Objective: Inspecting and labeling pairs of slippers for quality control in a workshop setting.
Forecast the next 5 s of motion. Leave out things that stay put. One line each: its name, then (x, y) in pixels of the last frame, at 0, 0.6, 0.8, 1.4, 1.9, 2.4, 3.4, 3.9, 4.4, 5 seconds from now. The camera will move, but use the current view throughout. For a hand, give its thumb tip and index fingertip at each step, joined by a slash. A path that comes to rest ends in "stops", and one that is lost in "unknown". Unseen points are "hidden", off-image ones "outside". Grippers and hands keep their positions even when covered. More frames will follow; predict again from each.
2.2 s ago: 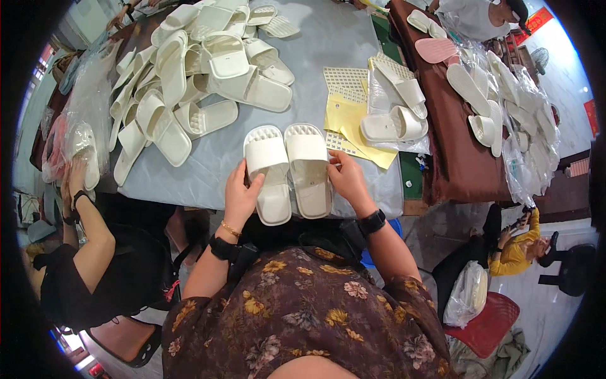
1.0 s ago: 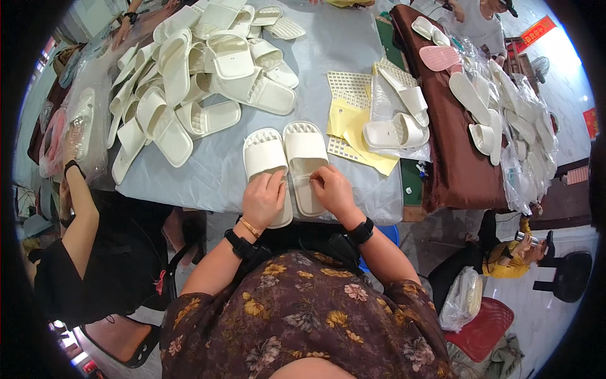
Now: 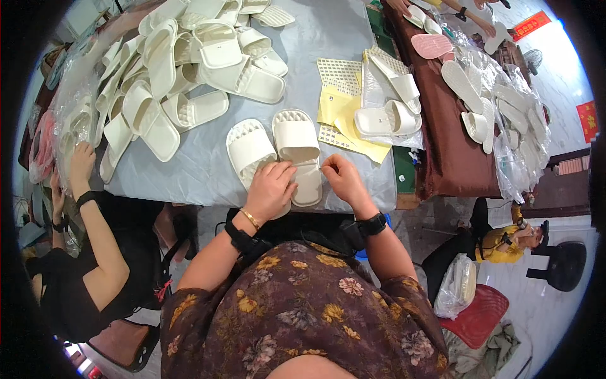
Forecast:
white slide slipper (left foot): (254, 163) (254, 163) (254, 162) (252, 161) (255, 163) (253, 162) (254, 163) (255, 163) (253, 163) (256, 149)
left hand: (294, 187)/(294, 170) (289, 191)/(292, 172) (289, 191)/(292, 172) (288, 192)/(291, 172) (291, 193)/(293, 174) (292, 191)/(294, 172) (292, 190)/(294, 171) (291, 191)/(293, 172) (283, 185)/(282, 170) (294, 165)/(281, 142)
right hand: (325, 167)/(326, 166) (375, 151)/(375, 152) (374, 152)/(375, 152) (360, 117)/(360, 115) (332, 100)/(333, 99) (312, 160)/(314, 159) (307, 165)/(311, 163) (304, 167)/(311, 165) (325, 165)/(327, 165) (330, 168)/(331, 165)

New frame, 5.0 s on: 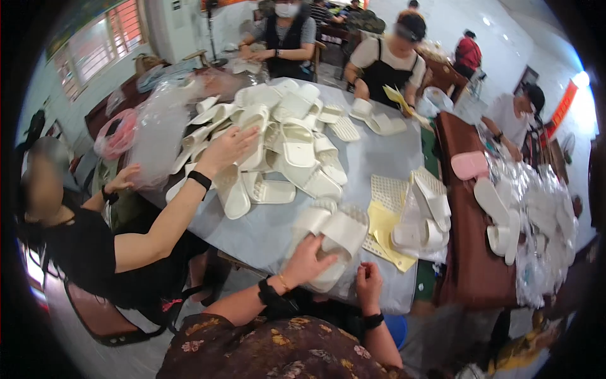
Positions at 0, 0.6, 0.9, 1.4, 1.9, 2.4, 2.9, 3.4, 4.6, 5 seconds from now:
white slide slipper (left foot): (308, 237) (273, 203) (272, 204) (290, 213) (319, 220) (255, 171) (234, 121) (233, 134) stops
white slide slipper (right foot): (339, 246) (330, 222) (328, 220) (332, 226) (333, 236) (283, 179) (260, 122) (260, 127) stops
left hand: (333, 258)/(328, 238) (254, 263)/(269, 256) (258, 258)/(273, 251) (276, 234)/(293, 226) (318, 241)/(324, 218) (283, 178)/(274, 170) (261, 121)/(252, 114) (282, 135)/(303, 131) (316, 184)/(323, 180) (316, 183)/(323, 181)
right hand: (362, 268)/(363, 267) (359, 268)/(360, 267) (359, 267)/(360, 267) (359, 268)/(360, 268) (362, 269)/(362, 269) (360, 269)/(361, 270) (360, 272)/(360, 272) (335, 261)/(334, 253) (295, 269)/(297, 269) (298, 263)/(292, 268)

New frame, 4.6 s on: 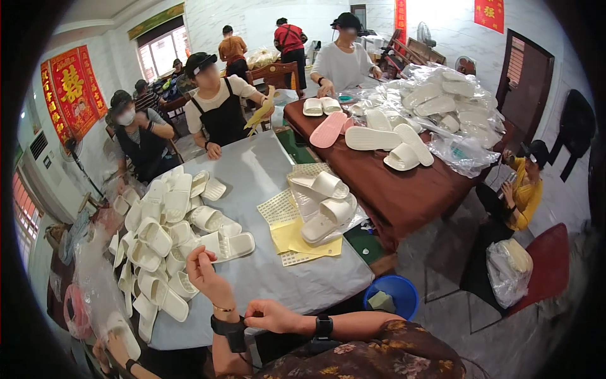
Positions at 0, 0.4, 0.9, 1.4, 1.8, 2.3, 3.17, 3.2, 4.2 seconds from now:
left hand: (200, 254)/(203, 247) (204, 252)/(208, 247) (234, 254)/(238, 250) (243, 259)/(248, 255) (267, 266)/(273, 263) (283, 311)/(305, 300) (275, 313)/(281, 305) (274, 314)/(280, 307) (267, 342)/(263, 327)
right hand: (246, 321)/(249, 320) (246, 315)/(247, 322) (251, 319)/(251, 327) (262, 334)/(257, 335) (264, 322)/(255, 321) (275, 310)/(272, 313) (276, 312)/(272, 316) (276, 313)/(272, 317) (272, 319)/(271, 322)

